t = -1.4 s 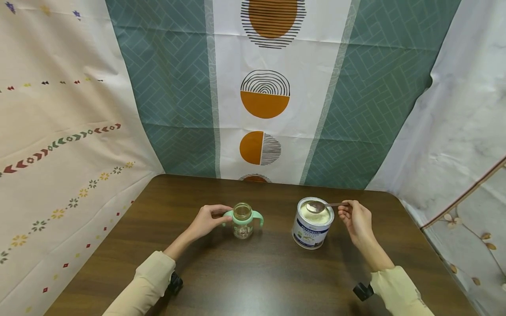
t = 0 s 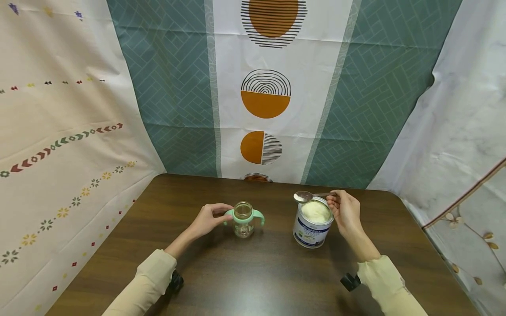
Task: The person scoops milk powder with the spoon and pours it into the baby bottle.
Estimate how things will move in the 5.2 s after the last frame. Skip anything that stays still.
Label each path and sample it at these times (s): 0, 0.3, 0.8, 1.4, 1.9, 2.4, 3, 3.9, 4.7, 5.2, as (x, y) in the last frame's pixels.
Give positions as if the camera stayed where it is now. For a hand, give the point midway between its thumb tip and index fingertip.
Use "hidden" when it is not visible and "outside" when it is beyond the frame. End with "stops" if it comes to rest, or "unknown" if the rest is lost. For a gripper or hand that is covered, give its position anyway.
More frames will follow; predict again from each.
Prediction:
long-handled translucent brown spoon: (314, 196) (311, 194) (303, 192) (292, 194) (282, 195) (274, 198) (264, 199) (255, 202) (244, 211) (245, 210)
right hand: (332, 192) (329, 191) (321, 189) (309, 189) (298, 190) (291, 192) (280, 193) (271, 194) (248, 216) (249, 213)

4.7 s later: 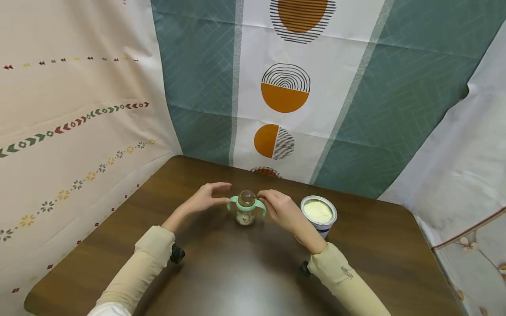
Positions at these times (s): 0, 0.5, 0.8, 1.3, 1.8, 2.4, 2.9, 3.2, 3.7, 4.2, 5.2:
long-handled translucent brown spoon: (252, 196) (253, 195) (257, 196) (259, 192) (262, 191) (264, 189) (266, 189) (267, 188) (277, 183) (291, 181) (316, 184)
left hand: (227, 195) (232, 198) (234, 200) (238, 200) stops
right hand: (256, 201) (257, 199) (261, 199) (266, 194) (272, 189) (278, 185) (282, 183) (285, 183) (296, 180) (312, 180) (338, 183)

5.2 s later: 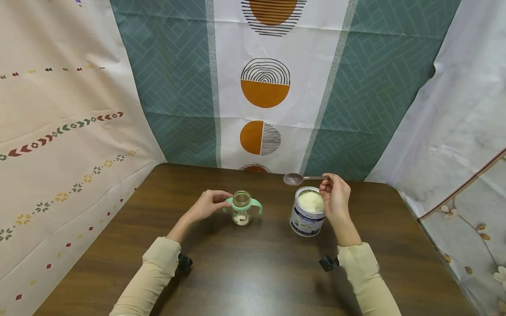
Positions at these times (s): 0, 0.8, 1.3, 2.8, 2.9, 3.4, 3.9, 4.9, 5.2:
long-handled translucent brown spoon: (304, 178) (320, 184) (316, 190) (316, 191) (316, 191) (320, 189) (319, 185) (306, 178) (302, 178)
right hand: (324, 175) (338, 173) (327, 176) (334, 180) (335, 181) (339, 182) (338, 179) (325, 172) (320, 172)

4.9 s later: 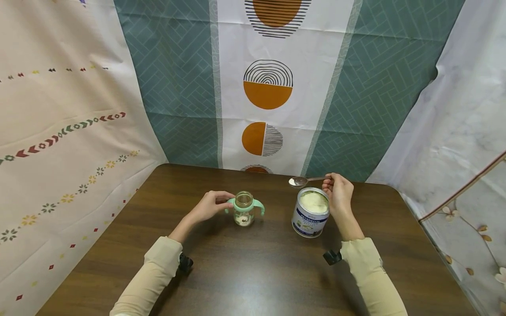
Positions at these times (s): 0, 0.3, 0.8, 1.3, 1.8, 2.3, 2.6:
long-handled translucent brown spoon: (308, 180) (304, 180) (298, 181) (292, 181) (286, 181) (279, 181) hidden
right hand: (327, 175) (322, 175) (315, 175) (309, 175) (303, 175) (297, 175) unknown

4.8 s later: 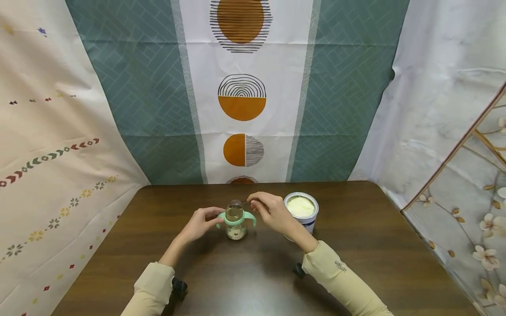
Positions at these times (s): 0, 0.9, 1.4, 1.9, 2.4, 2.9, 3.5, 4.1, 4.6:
long-handled translucent brown spoon: (240, 204) (248, 198) (253, 195) (260, 192) (272, 187) (287, 184) (298, 185) (306, 190) (306, 194)
right hand: (247, 202) (259, 190) (269, 185) (277, 183) (290, 180) (305, 178) (316, 177) stops

